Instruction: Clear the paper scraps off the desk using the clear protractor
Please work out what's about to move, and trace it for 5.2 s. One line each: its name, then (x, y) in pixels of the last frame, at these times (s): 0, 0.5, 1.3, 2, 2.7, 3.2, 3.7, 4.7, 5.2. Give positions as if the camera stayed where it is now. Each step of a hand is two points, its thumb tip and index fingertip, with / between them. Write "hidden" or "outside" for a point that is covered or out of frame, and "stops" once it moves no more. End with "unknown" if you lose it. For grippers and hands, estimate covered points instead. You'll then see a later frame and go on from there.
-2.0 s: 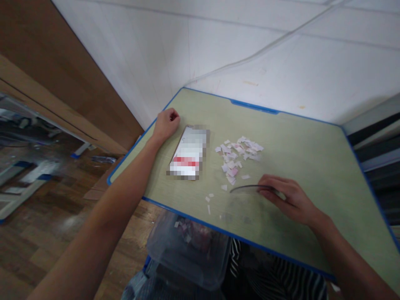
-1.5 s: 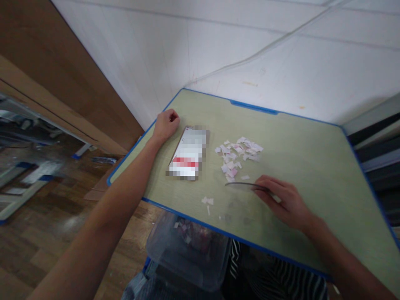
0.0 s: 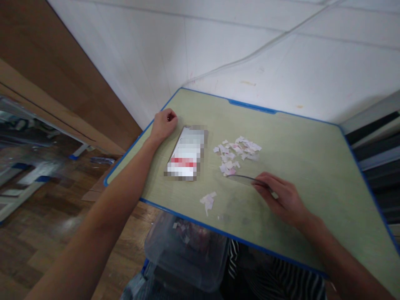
clear plastic protractor: (246, 181) (227, 211) (213, 209) (225, 211) (249, 180) (267, 232) (286, 233) (280, 157) (274, 163)
right hand: (254, 187)/(248, 192) (237, 211)/(233, 219) (227, 212)/(222, 219) (240, 198)/(227, 208) (262, 179)/(251, 181) (288, 234)/(270, 232) (309, 250)/(293, 240) (292, 163)/(284, 166) (281, 159)/(279, 168)

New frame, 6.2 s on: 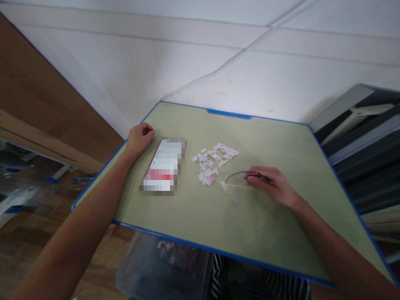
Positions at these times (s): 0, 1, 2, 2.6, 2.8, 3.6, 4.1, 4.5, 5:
clear plastic protractor: (241, 179) (224, 205) (239, 203) (251, 241) (252, 245) (224, 197) (215, 222) (247, 246) (251, 253)
right hand: (246, 176)/(248, 185) (231, 199)/(235, 209) (243, 198)/(239, 204) (255, 234)/(278, 241) (269, 245)/(286, 255) (229, 196)/(240, 209) (221, 223)/(238, 231) (258, 253)/(279, 252) (253, 253)/(269, 258)

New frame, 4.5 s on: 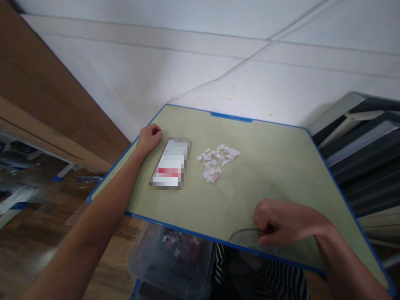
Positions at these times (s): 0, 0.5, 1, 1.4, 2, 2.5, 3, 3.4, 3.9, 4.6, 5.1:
clear plastic protractor: (248, 238) (251, 245) (234, 173) (226, 181) (226, 192) (224, 199) (229, 190) (228, 196) (230, 199) (237, 191) (234, 196)
right hand: (258, 244)/(278, 244) (253, 244)/(268, 249) (239, 176)/(238, 181) (233, 185)/(229, 187) (234, 192)/(229, 196) (232, 198)/(229, 202) (235, 193)/(231, 196) (235, 196)/(232, 201) (238, 197)/(235, 202) (243, 192)/(240, 197) (242, 195)/(239, 199)

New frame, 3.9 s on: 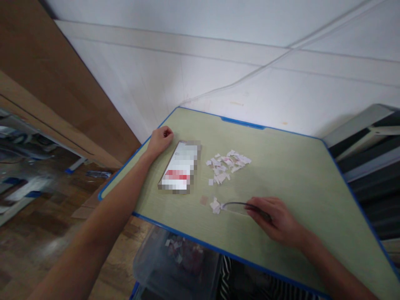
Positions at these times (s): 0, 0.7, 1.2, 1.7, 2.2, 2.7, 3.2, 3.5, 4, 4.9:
clear plastic protractor: (240, 209) (247, 201) (244, 206) (238, 208) (241, 204) (236, 216) (243, 198) (241, 203) (247, 199) (244, 208)
right hand: (249, 208)/(245, 213) (254, 203)/(250, 207) (253, 206)/(249, 210) (246, 208)/(242, 214) (247, 203)/(244, 209) (246, 210)/(242, 216) (250, 200)/(247, 206) (248, 202)/(245, 208) (253, 198)/(252, 205) (252, 208)/(251, 215)

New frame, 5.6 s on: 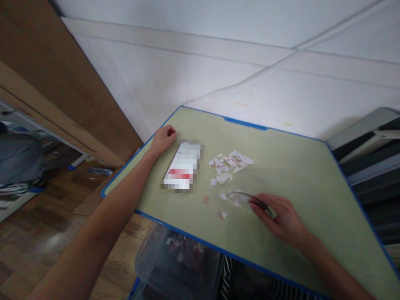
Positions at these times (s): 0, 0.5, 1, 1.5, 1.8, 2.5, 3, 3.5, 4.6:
clear plastic protractor: (244, 201) (243, 213) (245, 206) (245, 207) (244, 209) (243, 207) (244, 203) (246, 201) (243, 207)

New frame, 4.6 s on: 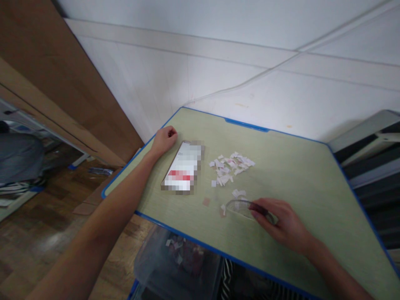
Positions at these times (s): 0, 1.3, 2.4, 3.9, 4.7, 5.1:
clear plastic protractor: (244, 209) (247, 201) (249, 185) (250, 184) (249, 186) (249, 189)
right hand: (253, 208)/(249, 214) (254, 204)/(251, 211) (258, 188)/(249, 187) (257, 187)/(248, 186) (257, 190)/(248, 190) (260, 190)/(251, 190)

